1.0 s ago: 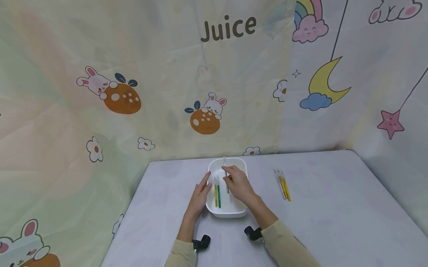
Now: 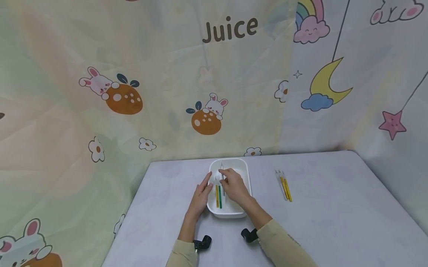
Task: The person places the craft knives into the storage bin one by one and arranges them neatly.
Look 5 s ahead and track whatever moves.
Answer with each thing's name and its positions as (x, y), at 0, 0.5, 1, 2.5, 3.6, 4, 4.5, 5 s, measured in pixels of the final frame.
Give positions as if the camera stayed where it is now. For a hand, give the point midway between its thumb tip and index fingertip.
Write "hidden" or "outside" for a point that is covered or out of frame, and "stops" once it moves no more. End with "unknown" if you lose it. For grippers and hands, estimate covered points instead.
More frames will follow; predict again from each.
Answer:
silver craft knife: (223, 180) (224, 186) (224, 189) (223, 191) stops
right hand: (221, 176) (221, 180) (221, 186) (220, 191) (221, 185) (227, 176) (238, 172) (249, 171)

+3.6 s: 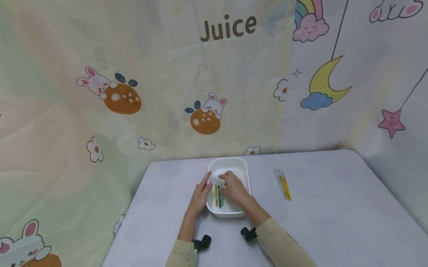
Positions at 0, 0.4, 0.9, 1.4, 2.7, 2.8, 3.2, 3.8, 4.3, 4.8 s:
right hand: (220, 184) (226, 176) (238, 172) (249, 170) (264, 170) (266, 171) (269, 171) (274, 173) (275, 175) (273, 179)

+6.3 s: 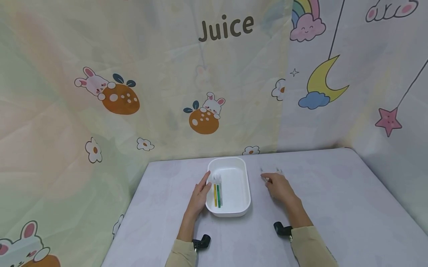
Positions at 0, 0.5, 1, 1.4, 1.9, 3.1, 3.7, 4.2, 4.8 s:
silver craft knife: (267, 183) (267, 180) (266, 176) (264, 173) (257, 168) (239, 169) (231, 170) (227, 172) (223, 173)
right hand: (266, 180) (266, 175) (266, 172) (263, 170) (257, 168) (238, 168) (229, 170) (225, 172) (221, 172)

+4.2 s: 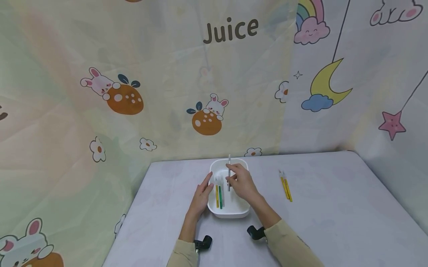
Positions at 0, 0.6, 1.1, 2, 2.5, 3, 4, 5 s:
silver craft knife: (229, 174) (225, 174) (224, 178) (226, 183) (226, 186) (226, 188) stops
right hand: (227, 173) (223, 173) (222, 176) (223, 181) (223, 184) (223, 186) (223, 190) (224, 185)

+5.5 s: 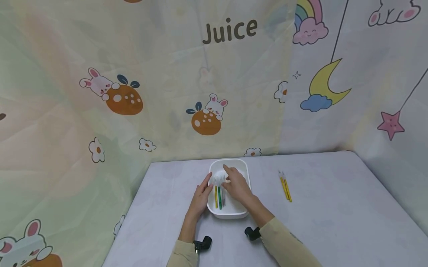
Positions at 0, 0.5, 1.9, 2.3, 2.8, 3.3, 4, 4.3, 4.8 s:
right hand: (224, 176) (230, 171) (253, 166) (261, 165) (265, 165) (270, 165) (276, 165) (277, 167) (280, 168)

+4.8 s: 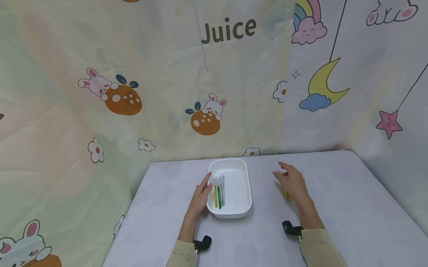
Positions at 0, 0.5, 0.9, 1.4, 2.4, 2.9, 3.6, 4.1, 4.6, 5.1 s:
yellow craft knife: (284, 187) (284, 187) (284, 187) (282, 187) (276, 185) (274, 184) (271, 178) (267, 177) (258, 174) (252, 173)
right hand: (279, 168) (282, 169) (280, 173) (279, 177) (272, 183) (272, 182) (271, 174) (266, 173) (258, 171) (252, 171)

